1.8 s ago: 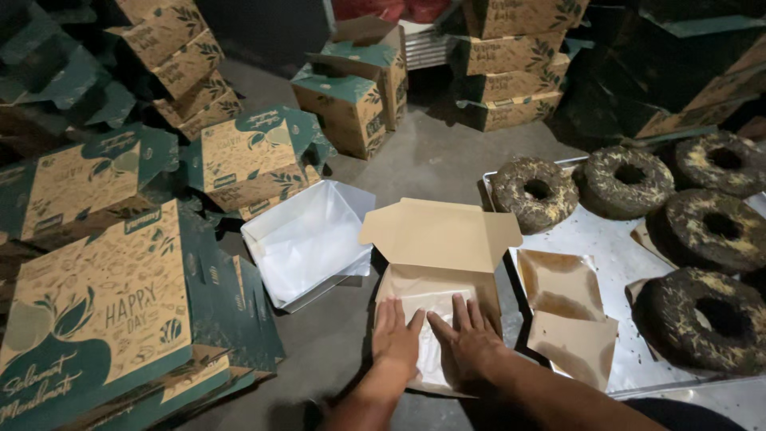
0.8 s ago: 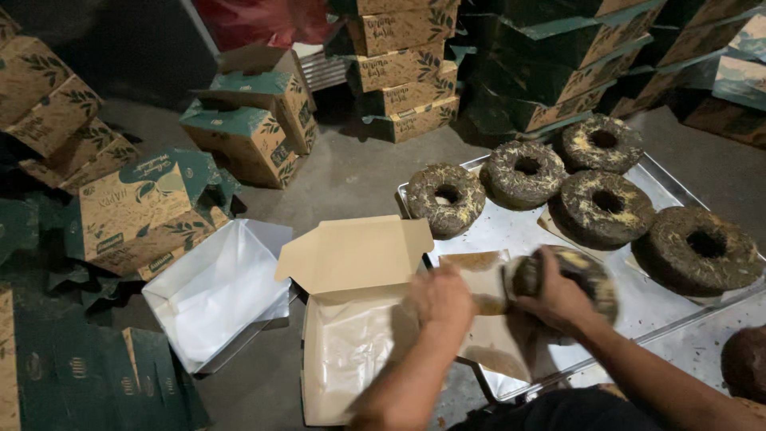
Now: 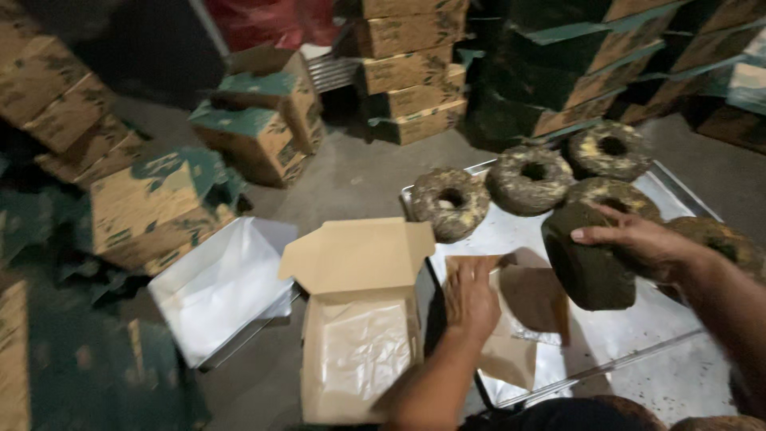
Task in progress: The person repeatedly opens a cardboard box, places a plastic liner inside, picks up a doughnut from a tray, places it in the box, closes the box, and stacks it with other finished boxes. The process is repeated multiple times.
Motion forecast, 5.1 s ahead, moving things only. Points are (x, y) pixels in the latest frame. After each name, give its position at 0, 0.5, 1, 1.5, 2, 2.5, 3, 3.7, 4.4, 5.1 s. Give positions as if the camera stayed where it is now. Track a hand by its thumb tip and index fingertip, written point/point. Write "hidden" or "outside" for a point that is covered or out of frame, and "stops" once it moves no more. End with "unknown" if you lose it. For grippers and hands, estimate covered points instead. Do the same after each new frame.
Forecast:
green and tan cardboard cake box: (361, 329) (374, 317) (372, 329) (368, 356) (359, 332) (344, 329) (328, 333) (349, 331) (399, 301) (391, 304)
chocolate ring doughnut: (589, 257) (351, 342) (344, 383) (344, 383) hidden hidden hidden hidden hidden hidden
left hand: (488, 285)/(482, 258) (322, 340)/(308, 310) (289, 263)/(320, 265) (287, 305)/(301, 304) (326, 323)/(305, 317) (305, 327)/(282, 311) (294, 331)/(273, 313) (306, 330)/(295, 331) (339, 331)/(345, 317) (342, 314)/(343, 315)
right hand: (573, 234)/(587, 209) (354, 366)/(338, 297) (433, 301)/(433, 282) (436, 264)/(437, 288) (414, 321)/(402, 286) (405, 342)/(393, 303) (394, 336)/(386, 312) (410, 324)/(410, 317) (374, 356)/(343, 334) (383, 342)/(363, 332)

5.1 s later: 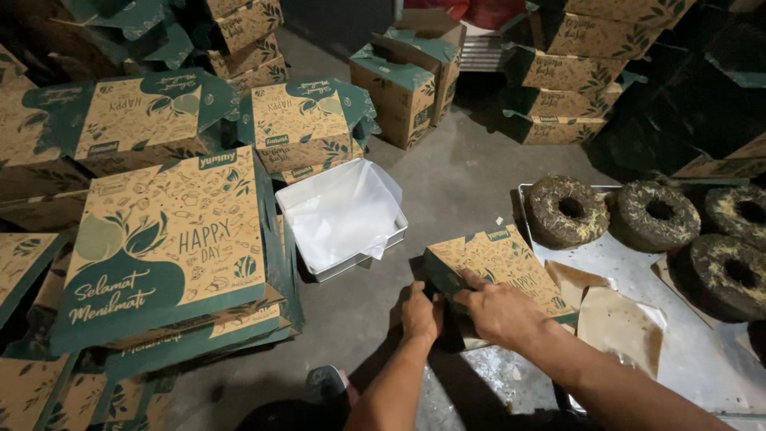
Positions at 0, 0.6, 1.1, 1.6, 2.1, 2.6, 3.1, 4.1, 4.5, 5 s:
green and tan cardboard cake box: (497, 281) (504, 283) (500, 289) (501, 269) (228, 136) (105, 206) (121, 209) outside outside outside
stack of packed cake boxes: (180, 263) (180, 263) (180, 263) (180, 263) (180, 263) (180, 263) (198, 317) outside outside outside
square tin of plastic liners: (341, 218) (341, 218) (341, 218) (341, 218) (341, 218) (341, 218) (341, 218) (341, 218) (341, 218) (380, 214)
left hand: (431, 278)/(427, 280) (438, 287)/(419, 273) (443, 277)/(420, 275) (439, 250)/(423, 241) (146, 98)/(167, 108) (48, 179)/(79, 198) (121, 237)/(160, 241) (51, 387)/(79, 384) (111, 389)/(125, 389) (260, 275)/(259, 274)
right hand: (483, 312)/(460, 298) (458, 332)/(450, 301) (525, 264)/(536, 259) (523, 258)/(503, 265) (328, 144)/(321, 151) (246, 181)/(266, 181) (297, 245)/(267, 274) (95, 346)/(129, 357) (171, 335)/(192, 300) (399, 262)/(401, 259)

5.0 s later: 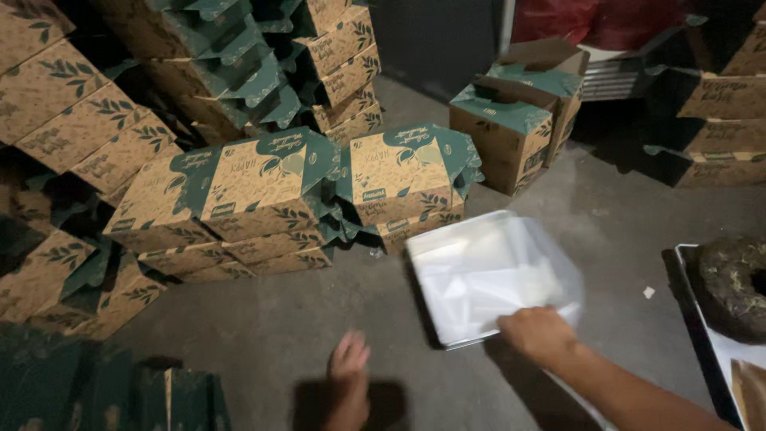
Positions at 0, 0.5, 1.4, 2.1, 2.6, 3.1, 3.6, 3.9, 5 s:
square tin of plastic liners: (488, 278) (577, 243) (601, 248) stops
green and tan cardboard cake box: (405, 171) (408, 165) (451, 374) outside outside outside outside (577, 409) outside
green and tan cardboard cake box: (416, 225) (418, 220) (417, 299) stops
left hand: (353, 331)/(351, 327) (378, 214)/(369, 217) (417, 332)/(390, 302) (507, 428)/(504, 394) (531, 378)/(519, 321) (523, 369)/(560, 325) (525, 381)/(509, 344) (484, 361)/(475, 323) (529, 407)/(511, 371)
right hand: (508, 331)/(509, 326) (571, 302)/(578, 294) (521, 345)/(533, 335) outside outside outside (594, 429)/(571, 370) (579, 287)/(602, 233) outside

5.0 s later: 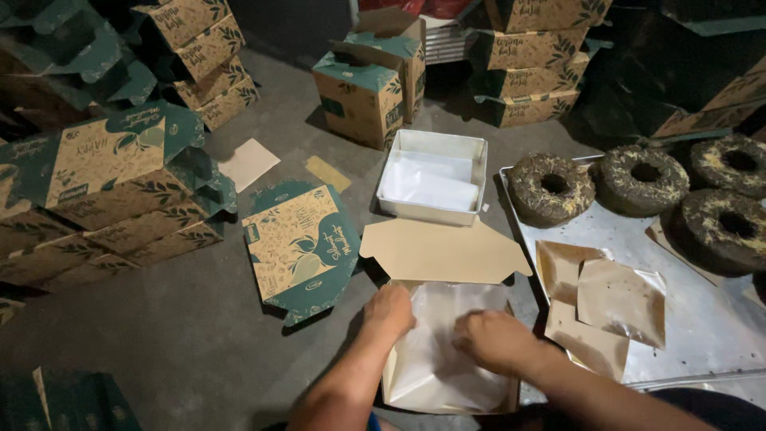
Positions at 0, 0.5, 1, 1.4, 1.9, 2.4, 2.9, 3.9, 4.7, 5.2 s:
green and tan cardboard cake box: (449, 323) (430, 297) stops
translucent plastic liner: (443, 347) (438, 335) (424, 335) (410, 311) (404, 303) (407, 303) (411, 334) (424, 340) (436, 321) (450, 274)
translucent plastic liner: hidden hidden hidden (483, 299) (461, 245) (440, 193) (420, 145) stops
left hand: (413, 321)/(398, 298) (405, 313)/(399, 297) (415, 317)/(412, 304) (393, 299)/(389, 307) (408, 306)/(407, 301) (405, 313)/(407, 317) (398, 277)/(396, 270) (404, 376)/(394, 295) (432, 373)/(400, 300) (428, 329)/(428, 300)
right hand: (463, 353)/(458, 328) (472, 340)/(454, 336) (456, 370)/(438, 335) (486, 276)/(476, 279) (442, 200)/(435, 166) (416, 181)/(402, 157) (450, 392)/(425, 347) (438, 350)/(414, 313) (432, 360)/(412, 318) (524, 236)/(530, 169)

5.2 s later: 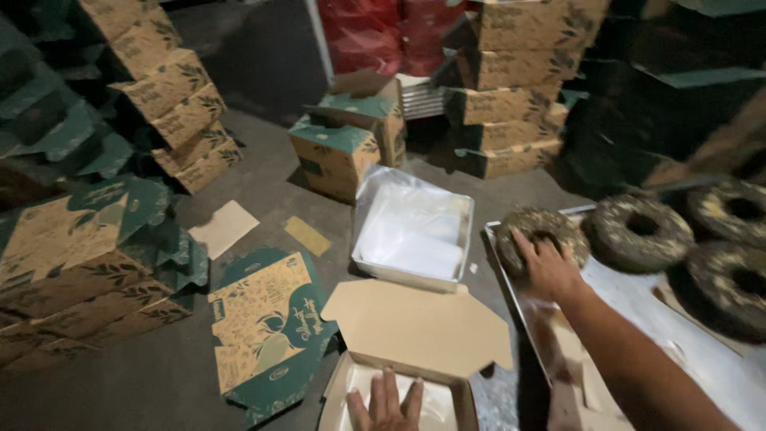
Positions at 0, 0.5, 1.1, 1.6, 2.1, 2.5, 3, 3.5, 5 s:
green and tan cardboard cake box: (405, 371) (405, 371) (405, 371) (405, 371) (410, 402) (422, 409) (419, 393) (439, 384) (397, 377)
chocolate ring doughnut: (541, 239) (542, 280) (557, 289) (622, 262) outside outside outside outside hidden
left hand: (417, 408)/(417, 371) (504, 303)/(481, 283) (511, 278)/(509, 265) (524, 327)/(522, 294) (348, 403)/(327, 376) (369, 393)/(364, 389) (331, 308)/(364, 302) (336, 346)/(353, 320) (361, 351)/(337, 326)
right hand: (519, 294)/(518, 221) (521, 306)/(524, 244) (541, 293)/(540, 254) (645, 232)/(626, 237) outside/(394, 360) outside (511, 308)/(509, 307) (533, 285)/(517, 291) (470, 387)/(453, 336)

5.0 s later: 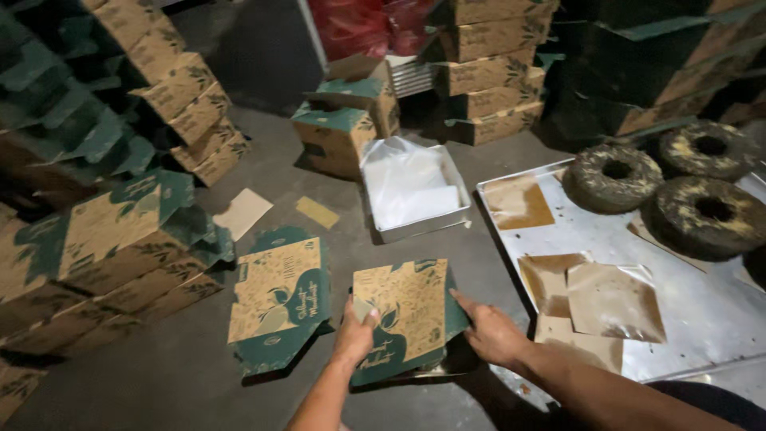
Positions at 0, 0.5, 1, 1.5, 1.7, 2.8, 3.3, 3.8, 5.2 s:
green and tan cardboard cake box: (405, 318) (408, 321) (409, 323) (406, 324) (407, 325) (438, 308) (477, 290) stops
left hand: (374, 310)/(351, 292) (374, 312)/(353, 294) (374, 314)/(353, 295) (373, 313)/(351, 296) (373, 314)/(351, 296) (403, 308)/(387, 308) (428, 324)/(418, 316) (432, 317)/(422, 317) (427, 313)/(416, 312)
right hand: (471, 328)/(453, 287) (480, 337)/(456, 299) (489, 331)/(466, 298) (481, 341)/(465, 303) (482, 335)/(465, 304) (463, 316)/(457, 271) (460, 338)/(431, 319) (458, 329)/(432, 316) (465, 351)/(436, 318)

